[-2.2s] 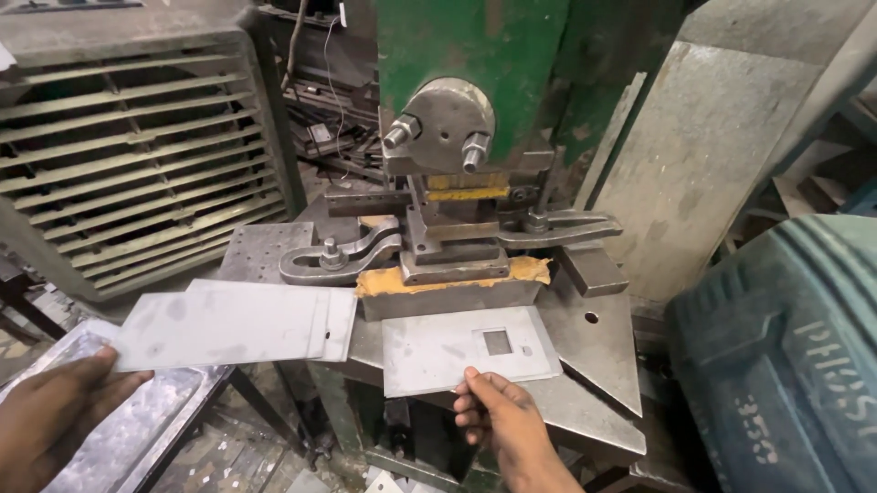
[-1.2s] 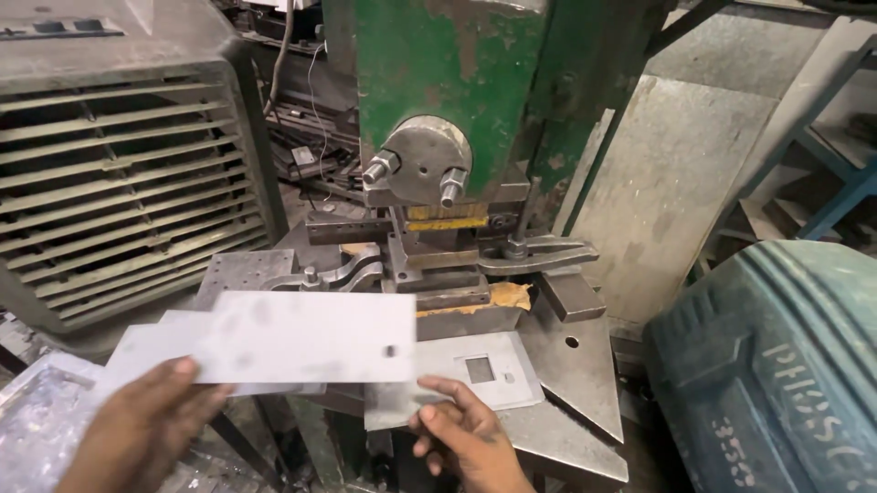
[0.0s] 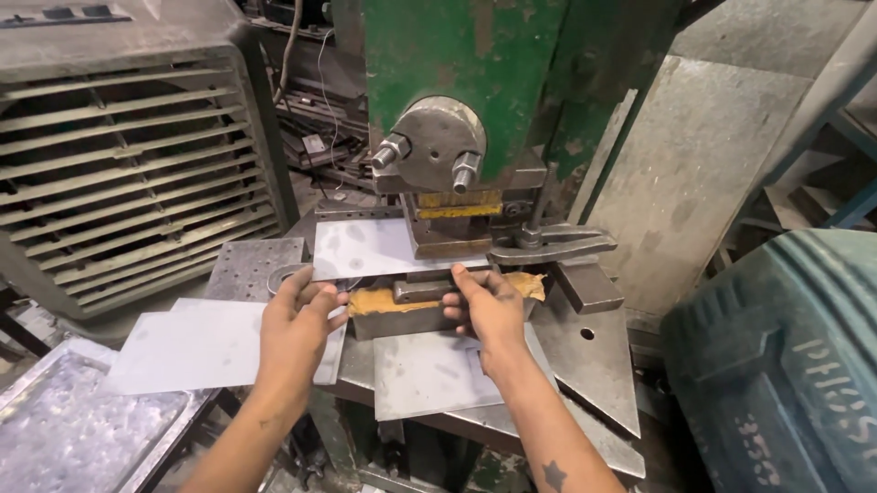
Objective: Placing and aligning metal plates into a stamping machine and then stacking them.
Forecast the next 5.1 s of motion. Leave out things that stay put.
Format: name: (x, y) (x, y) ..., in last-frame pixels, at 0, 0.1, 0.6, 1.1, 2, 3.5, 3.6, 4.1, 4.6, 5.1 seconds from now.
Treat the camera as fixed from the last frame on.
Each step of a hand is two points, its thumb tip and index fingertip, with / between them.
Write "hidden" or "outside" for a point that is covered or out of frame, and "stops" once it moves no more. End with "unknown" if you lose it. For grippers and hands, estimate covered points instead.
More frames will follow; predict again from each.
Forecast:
grey rectangular metal plate: (397, 248) (404, 247) (409, 248) (405, 249) (404, 247) (451, 372) (443, 377) (434, 383) stops
grey rectangular metal plate: (208, 349) (208, 349) (208, 349) (208, 349) (208, 349) (207, 348) (205, 350) (275, 314) (390, 273) (396, 262)
left hand: (327, 292)/(315, 269) (334, 294)/(321, 269) (340, 283)/(320, 271) (337, 282)/(328, 285) (340, 283)/(329, 287) (127, 368)/(85, 380) (108, 375)/(98, 392) (146, 309)/(165, 313) (322, 292)/(338, 288) (324, 291)/(318, 282)
right hand: (458, 267)/(459, 285) (464, 268)/(460, 284) (470, 268)/(460, 286) (469, 269)/(459, 287) (472, 270)/(463, 288) (490, 380)/(485, 396) (488, 379)/(482, 402) (467, 389)/(455, 405) (444, 287)/(441, 288) (451, 277)/(446, 284)

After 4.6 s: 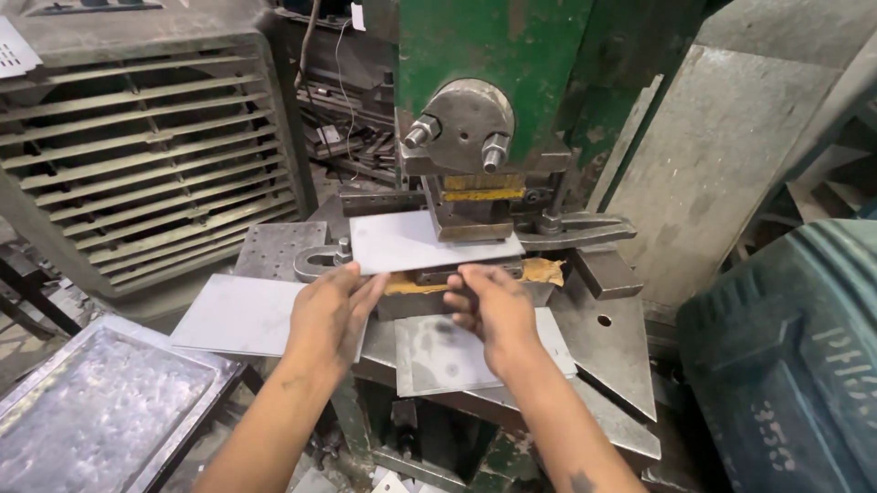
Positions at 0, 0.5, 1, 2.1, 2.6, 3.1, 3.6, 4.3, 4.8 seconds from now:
grey rectangular metal plate: (432, 241) (436, 235) (431, 233) (435, 235) (437, 235) (436, 224) (457, 299) (489, 344) (488, 348)
left hand: (351, 271)/(366, 268) (354, 269)/(346, 262) (379, 276)/(355, 253) (367, 270)/(347, 277) (367, 270)/(348, 275) (362, 254)/(357, 250) (364, 335)/(376, 335) (170, 326)/(180, 341) (152, 315)/(153, 331)
right hand: (469, 270)/(466, 271) (476, 261)/(471, 267) (472, 257)/(474, 269) (477, 260)/(475, 277) (478, 258)/(477, 277) (481, 263)/(476, 278) (487, 318)/(491, 333) (528, 344)/(515, 380) (529, 352)/(516, 381)

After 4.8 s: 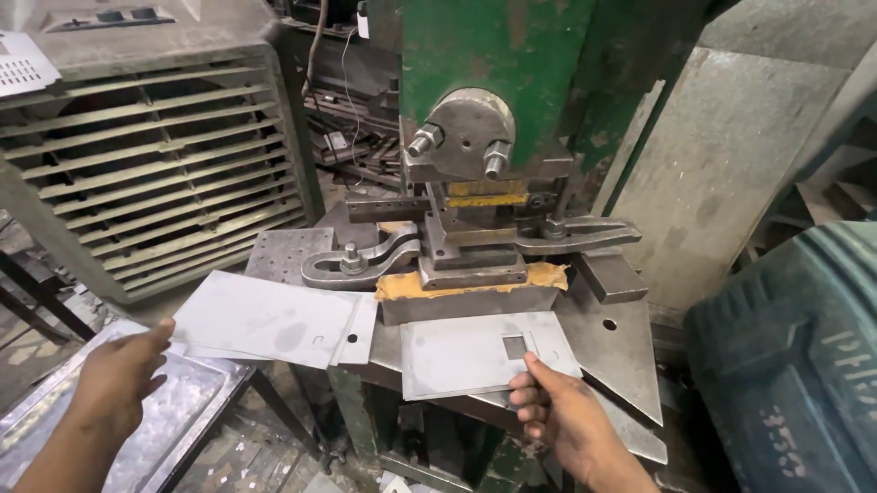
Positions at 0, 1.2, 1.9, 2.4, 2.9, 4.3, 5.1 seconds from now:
grey rectangular metal plate: (491, 353) (470, 362) (470, 362) (470, 362) (470, 362) (470, 362) hidden
grey rectangular metal plate: (260, 319) (430, 246) (435, 239) (437, 240) (437, 242) (439, 243) (501, 355)
left hand: (159, 322)/(160, 338) (355, 276)/(365, 274) (380, 291)/(353, 256) (367, 272)/(336, 268) (368, 272)/(339, 272) (363, 273)/(351, 266) (211, 320)/(167, 309)
right hand: (532, 357)/(519, 386) (479, 273)/(468, 274) (479, 263)/(475, 278) (480, 264)/(473, 280) (480, 265)/(475, 281) (492, 257)/(477, 278) (518, 382)/(510, 383)

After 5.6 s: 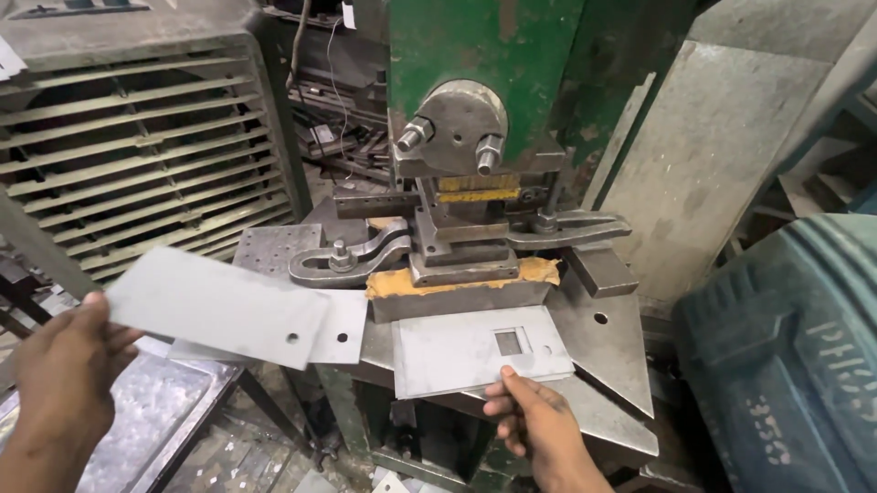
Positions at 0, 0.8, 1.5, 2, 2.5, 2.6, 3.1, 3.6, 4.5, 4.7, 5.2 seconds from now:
grey rectangular metal plate: (219, 307) (435, 239) (434, 239) (433, 241) (433, 240) (433, 238) (436, 237) (436, 240) (493, 359) stops
left hand: (90, 301)/(100, 304) (355, 270)/(357, 265) (368, 289)/(344, 256) (346, 273)/(339, 270) (351, 274)/(335, 287) (351, 272)/(337, 286) (353, 271)/(337, 287) (355, 276)/(339, 287) (350, 284)/(339, 284) (292, 269)/(292, 266) (180, 330)/(181, 352)
right hand: (509, 373)/(494, 398) (474, 262)/(470, 270) (472, 257)/(465, 275) (472, 260)/(464, 278) (475, 261)/(466, 278) (475, 259)/(466, 277) (477, 262)/(469, 281) (483, 253)/(470, 277) (527, 370)/(514, 383) (526, 370)/(520, 400) (525, 370)/(517, 398)

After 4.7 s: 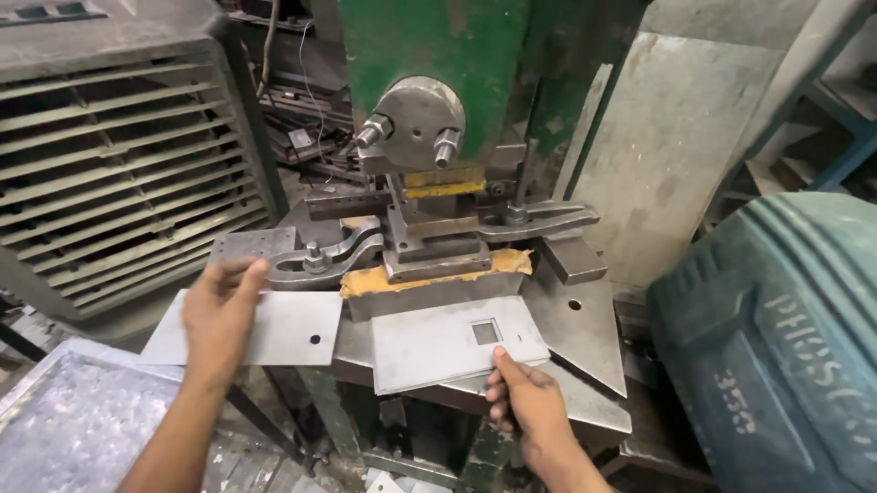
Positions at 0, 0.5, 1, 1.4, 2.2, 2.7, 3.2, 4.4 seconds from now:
grey rectangular metal plate: (249, 329) (239, 324) (239, 284) (398, 252) (396, 240) (395, 230) stops
left hand: (258, 265)/(260, 263) (149, 334)/(153, 357) (118, 302)/(136, 305) (306, 265)/(327, 268) (297, 262)/(302, 264) (336, 275)/(319, 253) (336, 268)/(319, 255) (330, 269)/(319, 276)
right hand: (499, 351)/(495, 380) (497, 351)/(491, 379) (471, 360)/(463, 373) (434, 286)/(426, 285) (442, 251)/(434, 256) (434, 246)/(431, 265) (449, 248)/(444, 267) (445, 249)/(442, 268)

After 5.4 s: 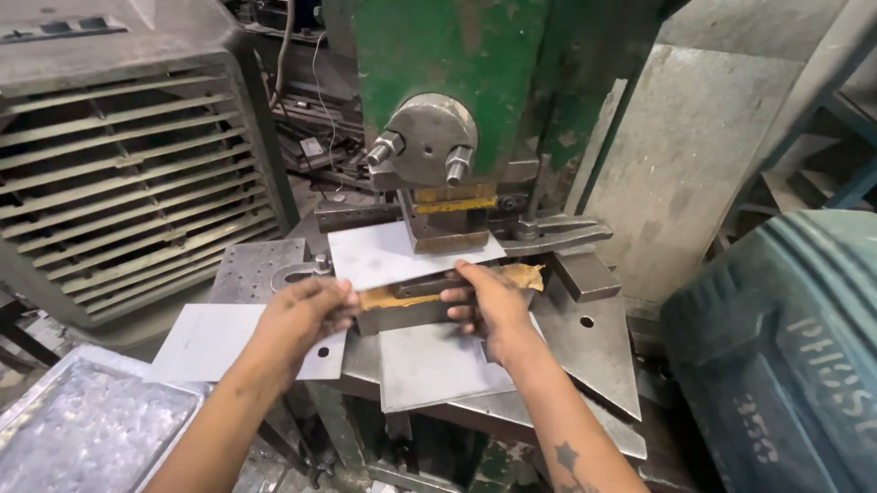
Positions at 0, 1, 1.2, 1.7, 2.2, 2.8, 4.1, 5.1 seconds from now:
grey rectangular metal plate: (414, 253) (473, 351) (467, 352) (452, 363) stops
grey rectangular metal plate: (233, 341) (239, 334) (183, 324) (403, 279) (406, 241) (413, 241) (411, 245) (415, 250)
left hand: (338, 281)/(350, 289) (136, 352)/(149, 364) (51, 332)/(76, 337) (310, 299)/(329, 302) (318, 278)/(320, 271) (339, 291)/(324, 265) (297, 288)/(300, 282) (344, 277)/(357, 285)
right hand: (459, 263)/(451, 279) (515, 370)/(505, 394) (519, 372)/(508, 395) (438, 333)/(434, 319) (446, 257)/(442, 275) (454, 262)/(445, 280) (452, 265)/(443, 283) (459, 269)/(451, 283)

